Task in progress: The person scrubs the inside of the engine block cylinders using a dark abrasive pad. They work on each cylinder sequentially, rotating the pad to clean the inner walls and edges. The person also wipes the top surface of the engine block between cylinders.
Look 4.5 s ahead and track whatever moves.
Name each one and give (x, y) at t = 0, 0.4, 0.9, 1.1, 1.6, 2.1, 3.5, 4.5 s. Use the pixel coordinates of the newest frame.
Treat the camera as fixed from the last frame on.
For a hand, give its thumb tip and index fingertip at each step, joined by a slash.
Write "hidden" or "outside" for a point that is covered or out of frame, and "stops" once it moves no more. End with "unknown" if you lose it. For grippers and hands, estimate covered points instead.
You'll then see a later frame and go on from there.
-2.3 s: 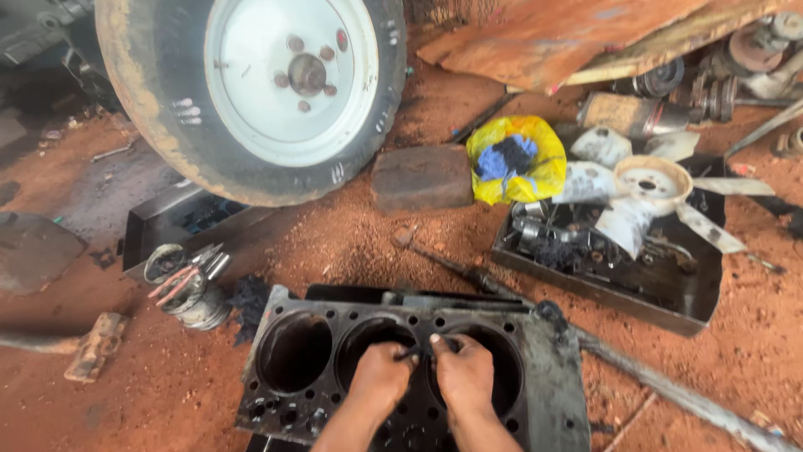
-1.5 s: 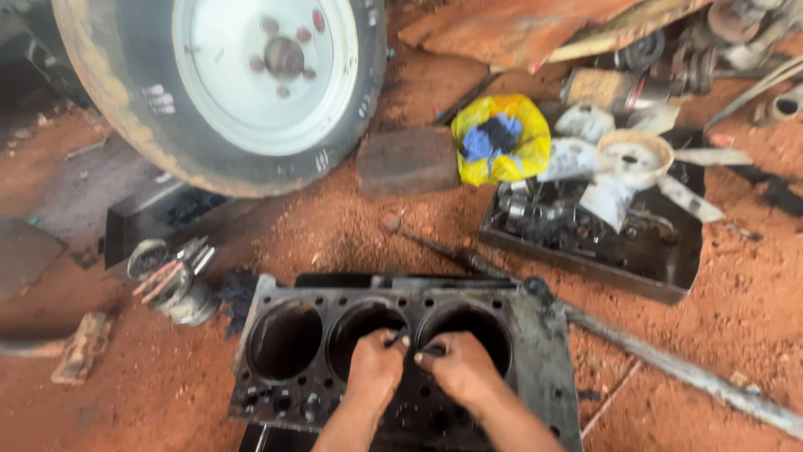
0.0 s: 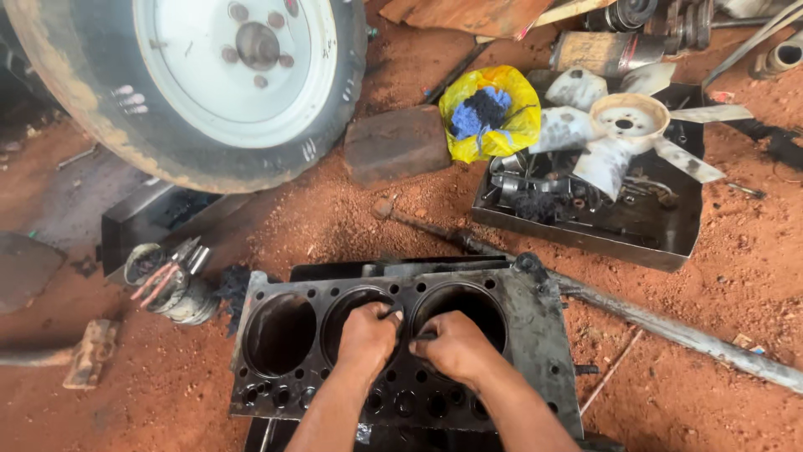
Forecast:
dark abrasive pad: (390, 311) (390, 311) (394, 311) (388, 318) (387, 318) (390, 322) (378, 308) (395, 337)
dark abrasive pad: (424, 336) (428, 318) (448, 297) (422, 327) (424, 338) (428, 337) (412, 330) (441, 305)
left hand: (400, 313)/(395, 318) (399, 312)/(395, 314) (400, 315)/(394, 314) (396, 315)/(391, 312) (396, 313)/(393, 312) (400, 318)/(400, 317) (390, 309)/(386, 310) (405, 345)/(400, 338)
right hand: (412, 349)/(421, 345) (416, 319)/(425, 316) (434, 287)/(439, 293) (409, 334)/(419, 330) (409, 347)/(415, 349) (417, 347)/(423, 346) (403, 344)/(412, 333) (424, 300)/(424, 301)

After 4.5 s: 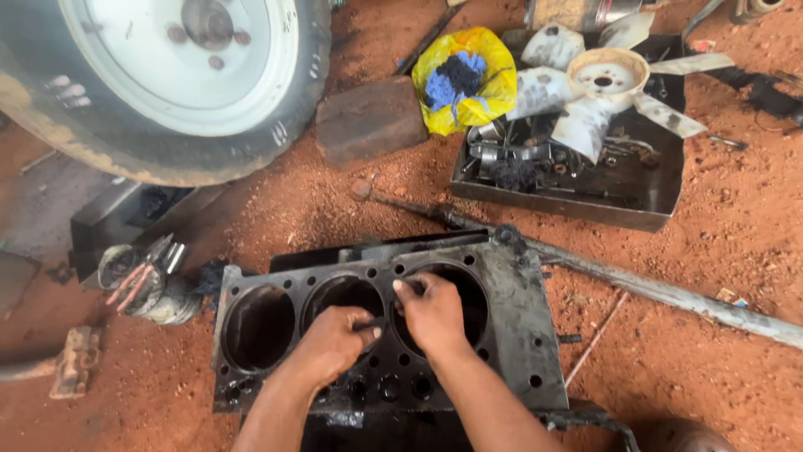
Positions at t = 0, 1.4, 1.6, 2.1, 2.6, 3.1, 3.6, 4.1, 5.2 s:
dark abrasive pad: (368, 325) (362, 348) hidden hidden hidden (363, 343) hidden hidden (353, 319)
dark abrasive pad: (413, 288) (413, 326) (409, 325) (431, 329) (425, 328) (431, 330) (425, 329) (431, 323) (424, 309)
left hand: (379, 333)/(374, 326) (357, 354)/(356, 350) (341, 371)/(343, 368) (333, 354)/(334, 350) (334, 349)/(336, 346) (342, 356)/(352, 350) (331, 358)/(338, 350) (360, 327)/(371, 326) (356, 329)/(349, 315)
right hand: (394, 284)/(395, 285) (414, 346)/(414, 332) (405, 347)/(411, 331) (436, 349)/(433, 333) (431, 344)/(431, 334) (427, 350)/(436, 339) (420, 348)/(428, 336) (424, 344)/(433, 330) (412, 312)/(426, 305)

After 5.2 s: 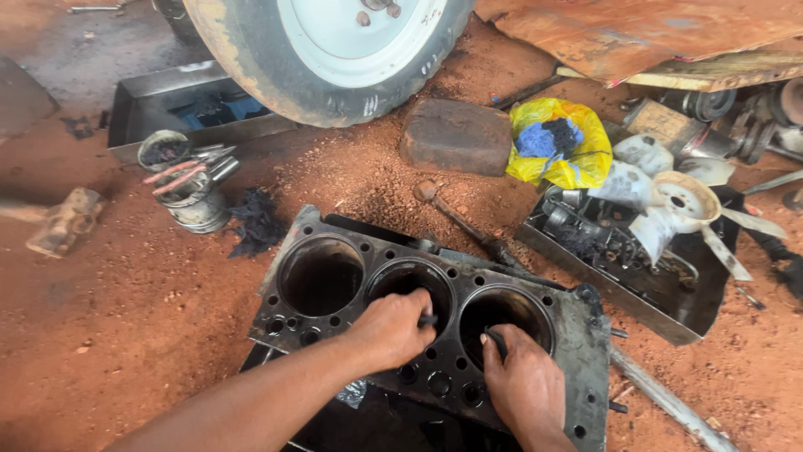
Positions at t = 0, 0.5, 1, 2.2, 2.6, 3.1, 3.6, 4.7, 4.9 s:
dark abrasive pad: (427, 320) (395, 286) (419, 282) (444, 295) (443, 290) (443, 297) (442, 289) (436, 280) (438, 279)
left hand: (429, 331)/(421, 315) (408, 294)/(396, 281) (432, 285)/(418, 271) (449, 278)/(446, 284) (444, 280)/(442, 280) (446, 281)/(444, 280) (448, 279)/(442, 279) (447, 281)/(443, 285) (450, 280)/(445, 284)

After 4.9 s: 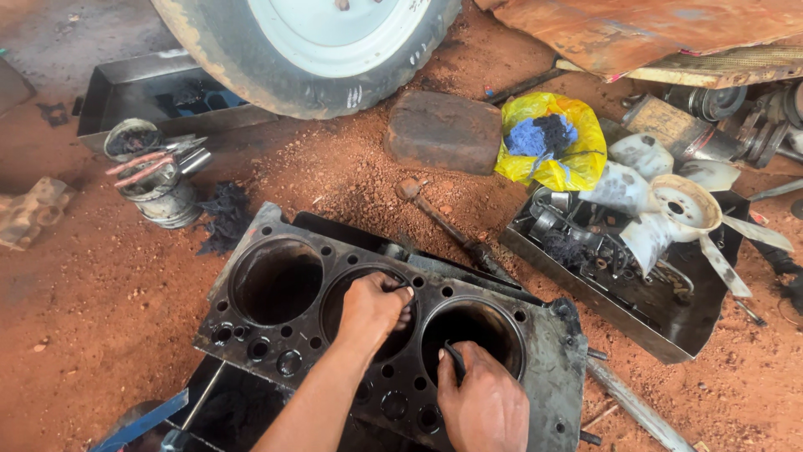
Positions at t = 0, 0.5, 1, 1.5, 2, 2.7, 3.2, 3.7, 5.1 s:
left hand: (410, 289)/(405, 293) (414, 298)/(411, 302) (409, 297)/(406, 303) (404, 286)/(405, 287) (408, 289)/(407, 294) (410, 285)/(407, 289) (404, 276)/(398, 283) (400, 272)/(395, 279) (405, 289)/(405, 297)

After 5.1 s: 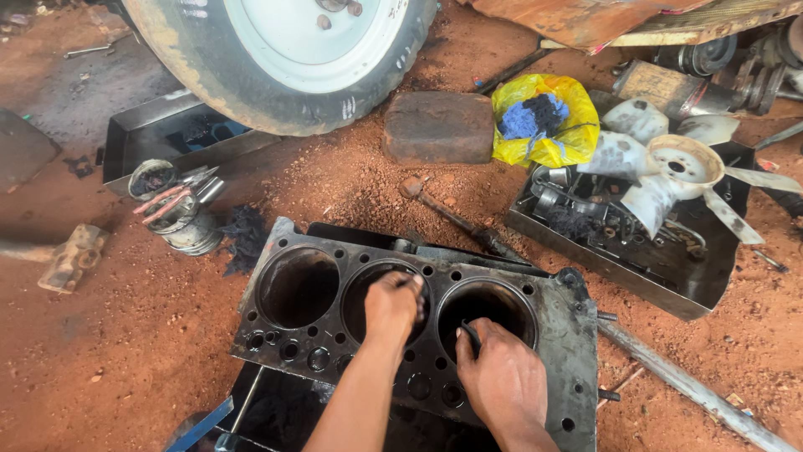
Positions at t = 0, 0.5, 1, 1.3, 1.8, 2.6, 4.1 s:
dark abrasive pad: (406, 281) (397, 275) (398, 273) (412, 284) (408, 286) (409, 296) (419, 301)
dark abrasive pad: (470, 336) (468, 341) (465, 333) (457, 321) (467, 298) stops
left hand: (420, 277)/(421, 285) (408, 271)/(407, 274) (410, 267)/(411, 275) (424, 282)/(418, 285) (423, 283)/(421, 288) (428, 296)/(425, 303) (429, 309)/(422, 307)
right hand: (460, 334)/(473, 332) (460, 338)/(474, 338) (458, 333)/(464, 321) (442, 321)/(449, 314) (449, 293)/(445, 299) (444, 299)/(443, 303) (449, 300)/(451, 306)

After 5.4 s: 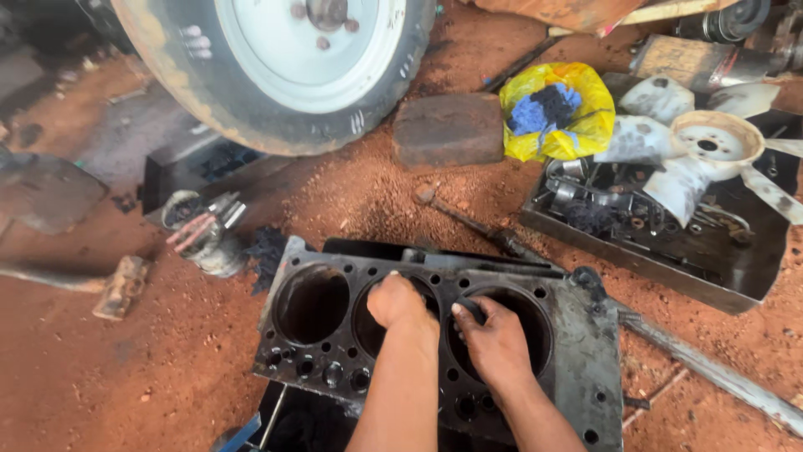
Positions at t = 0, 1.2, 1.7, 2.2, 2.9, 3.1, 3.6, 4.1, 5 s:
dark abrasive pad: hidden (408, 290) (345, 297) (316, 288) (304, 250) (239, 213) (237, 259) (238, 265) (276, 251)
dark abrasive pad: (470, 309) (465, 310) (470, 302) (396, 292) (396, 293) (417, 317) (401, 313) (368, 310) (361, 313)
left hand: (397, 273)/(404, 273) (423, 286)/(424, 296) (358, 299)/(346, 296) (321, 265)/(329, 266) (301, 254)/(302, 228) (238, 218)/(230, 194) (233, 271)/(232, 255) (246, 268)/(239, 263) (274, 249)/(273, 248)
right hand: (453, 308)/(454, 308) (449, 310)/(459, 307) (454, 302)/(459, 301) (385, 306)/(397, 276) (384, 295)/(388, 294) (397, 322)/(405, 324) (379, 312)/(390, 331) (353, 316)/(362, 305) (351, 307)/(359, 311)

